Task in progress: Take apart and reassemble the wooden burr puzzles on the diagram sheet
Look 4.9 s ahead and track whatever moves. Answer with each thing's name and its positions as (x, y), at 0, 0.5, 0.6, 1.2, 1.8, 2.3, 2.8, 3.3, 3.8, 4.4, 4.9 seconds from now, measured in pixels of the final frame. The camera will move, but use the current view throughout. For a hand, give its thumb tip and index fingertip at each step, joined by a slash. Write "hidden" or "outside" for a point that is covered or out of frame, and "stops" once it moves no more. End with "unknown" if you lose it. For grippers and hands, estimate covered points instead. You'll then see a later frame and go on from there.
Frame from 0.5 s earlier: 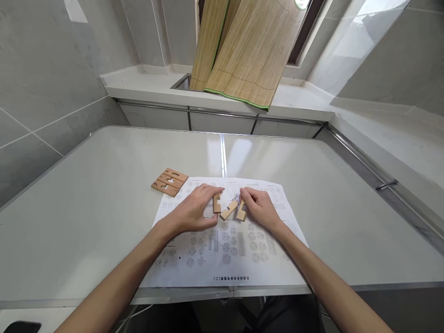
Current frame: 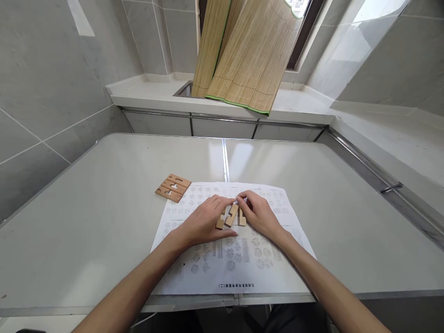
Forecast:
dark flat slotted wooden puzzle piece: (169, 194) (169, 194) (169, 194) (169, 194) (169, 194) (169, 194) hidden hidden hidden (210, 223) (201, 223)
dark flat slotted wooden puzzle piece: (179, 181) (179, 181) (179, 181) (179, 181) (179, 181) (179, 181) (186, 180) (189, 185) (222, 204) (233, 218) (236, 210)
dark flat slotted wooden puzzle piece: (173, 188) (173, 188) (173, 188) (173, 188) (173, 188) (173, 188) (188, 196) (206, 206) (228, 218) (228, 226) (233, 230)
light notched wooden puzzle block: (221, 220) (222, 214) (219, 213) (208, 207) (156, 211) hidden hidden hidden (149, 220) stops
light notched wooden puzzle block: (242, 216) (236, 211) (237, 210) hidden hidden hidden hidden hidden (162, 209) stops
light notched wooden puzzle block: (232, 215) (230, 212) (227, 210) (216, 205) (164, 207) (157, 213) stops
left hand: (237, 237)/(240, 204) (236, 230)/(236, 202) (233, 223)/(231, 199) (224, 213)/(215, 195) (177, 209)/(160, 198) (184, 201)/(166, 182) (189, 188)/(186, 180) (192, 192)/(191, 183) (220, 228)/(228, 208) (226, 240)/(219, 203) (204, 235)/(204, 212)
right hand: (238, 198)/(237, 204) (236, 198)/(233, 199) (237, 197)/(236, 197) (239, 199)/(237, 200) (240, 202)/(236, 204) (240, 204)/(235, 205) (241, 204)/(237, 204) (240, 203)/(235, 204) (239, 202)/(235, 204) (230, 236)/(227, 209) (231, 227)/(230, 199)

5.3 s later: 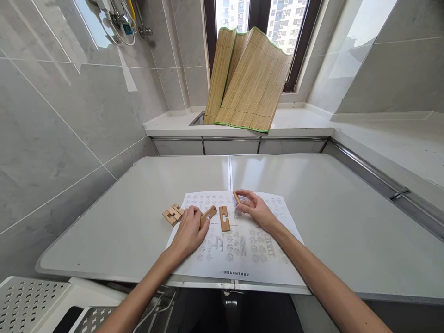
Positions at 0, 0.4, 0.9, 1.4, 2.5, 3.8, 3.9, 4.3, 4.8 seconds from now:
dark flat slotted wooden puzzle piece: (209, 215) (233, 198) (237, 200) (237, 200) (240, 200) (236, 188) (227, 183) (219, 180) (220, 180)
dark flat slotted wooden puzzle piece: (237, 199) (248, 191) (246, 193) (243, 192) (235, 201) (232, 194) (225, 188) (218, 184) (219, 185)
left hand: (210, 218)/(205, 222) (232, 199)/(235, 208) (234, 200)/(238, 209) (234, 201)/(238, 210) (236, 201)/(231, 213) (231, 196)/(236, 199) (226, 192)/(231, 195) (220, 187)/(225, 190) (220, 188)/(226, 190)
right hand: (237, 205)/(236, 193) (258, 185)/(247, 186) (255, 187)/(244, 188) (250, 193)/(242, 188) (238, 207)/(235, 195) (237, 208)/(237, 190) (236, 206)/(237, 193) (230, 212)/(232, 210) (229, 239)/(222, 205)

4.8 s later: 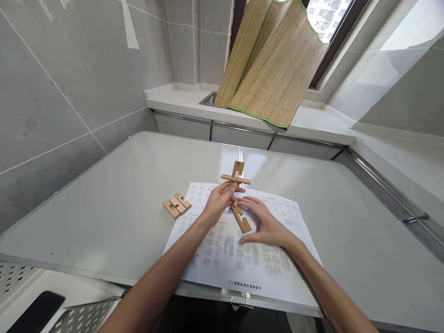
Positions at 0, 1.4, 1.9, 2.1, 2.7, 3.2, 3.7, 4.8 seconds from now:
dark flat slotted wooden puzzle piece: (237, 174) (254, 187) (252, 191) (252, 191) (258, 196) (264, 197) (282, 189) (288, 191)
dark flat slotted wooden puzzle piece: (236, 179) (247, 195) (246, 198) (245, 198) (249, 200) (255, 197) (278, 189) (283, 190)
dark flat slotted wooden puzzle piece: (241, 219) (262, 201) (262, 200) (262, 200) (261, 203) (262, 200) (280, 193) (286, 194)
left hand: (238, 184)/(242, 186) (255, 201)/(255, 204) (255, 205)/(253, 218) (256, 205)/(251, 218) (256, 211)/(249, 224) (256, 210)/(253, 220) (252, 204)/(253, 217) (253, 205)/(253, 216)
right hand: (240, 243)/(235, 203) (266, 202)/(251, 188) (260, 206)/(252, 187) (260, 204)/(252, 188) (257, 206)/(250, 194) (264, 200)/(258, 185) (281, 189)/(294, 174) (283, 188)/(283, 195)

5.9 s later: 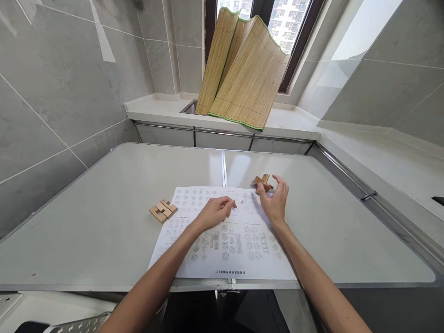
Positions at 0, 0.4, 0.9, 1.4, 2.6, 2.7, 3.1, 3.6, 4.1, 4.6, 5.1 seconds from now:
light notched wooden puzzle block: (157, 215) (157, 215) (157, 215) (164, 215) (217, 203) (216, 198) (221, 198) (223, 199) (225, 201) (226, 203) (219, 192)
light notched wooden puzzle block: (169, 206) (169, 206) (169, 205) (170, 205) (231, 209) (231, 208) (235, 190) (230, 201) (227, 201) (227, 200) (218, 189)
light notched wooden puzzle block: (163, 210) (163, 210) (165, 209) (167, 209) (225, 209) stops
left hand: (236, 202)/(236, 212) (236, 202)/(231, 214) (203, 211)/(198, 201) (179, 210)/(165, 195) (223, 217)/(218, 200) (223, 213)/(219, 194) (227, 212)/(223, 190) (230, 215)/(227, 193) (231, 216)/(229, 195) (232, 219)/(230, 198) (227, 202)/(219, 188)
right hand: (261, 186)/(269, 177) (235, 204)/(234, 209) (237, 205)/(236, 211) (238, 205)/(237, 211) (227, 220)/(234, 214) (228, 218)/(234, 214) (240, 195)/(236, 193) (232, 204)/(233, 201) (231, 204)/(233, 203) (231, 205)/(234, 203) (228, 211)/(229, 204)

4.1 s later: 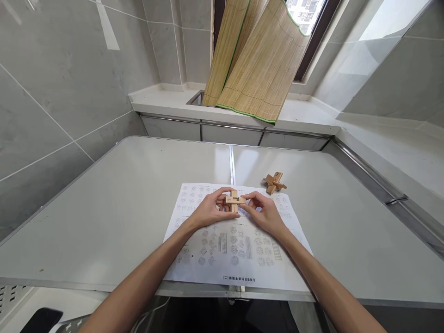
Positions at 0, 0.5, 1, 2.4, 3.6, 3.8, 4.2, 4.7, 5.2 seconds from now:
light notched wooden puzzle block: (234, 201) (235, 203) (228, 191) (230, 196) (234, 204) (234, 205) (235, 205) (235, 207) (239, 203)
light notched wooden puzzle block: (236, 200) (236, 199) (226, 186) (229, 192) (232, 201) stops
light notched wooden puzzle block: (234, 209) (234, 209) (234, 209) (244, 198) (241, 203) (241, 204) (240, 204) (239, 205) (241, 202)
left hand: (241, 217)/(238, 194) (242, 220)/(240, 197) (237, 202)/(227, 185) (238, 207)/(231, 188) (235, 209)/(234, 195) (235, 209)/(235, 196) (233, 207)/(234, 196) (233, 209)/(234, 200) (244, 216)/(238, 194)
right hand: (241, 204)/(242, 201) (240, 204)/(243, 201) (237, 211)/(238, 203) (244, 197)/(243, 195) (238, 203)/(243, 205) (239, 204)/(243, 206) (238, 205)/(244, 207) (237, 208)/(243, 210) (242, 199)/(239, 204)

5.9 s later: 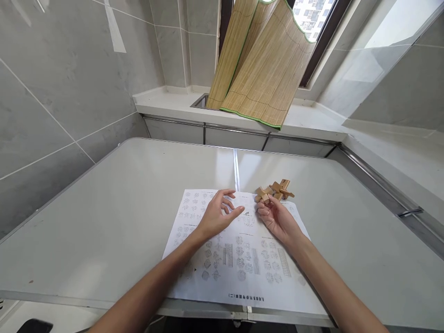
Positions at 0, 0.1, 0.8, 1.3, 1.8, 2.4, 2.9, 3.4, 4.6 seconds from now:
left hand: (244, 208)/(237, 194) (244, 207)/(237, 196) (242, 205)/(237, 199) (240, 205)/(240, 209) (239, 206)/(239, 209) (212, 221)/(211, 223) (192, 249)/(191, 246) (187, 258)/(186, 254) (180, 250)/(180, 245)
right hand: (266, 194)/(265, 201) (268, 193)/(267, 200) (260, 199)/(260, 203) (255, 202)/(257, 209) (253, 206)/(253, 213) (255, 225)/(255, 231) (286, 262)/(281, 260) (290, 278)/(278, 253) (280, 272)/(270, 245)

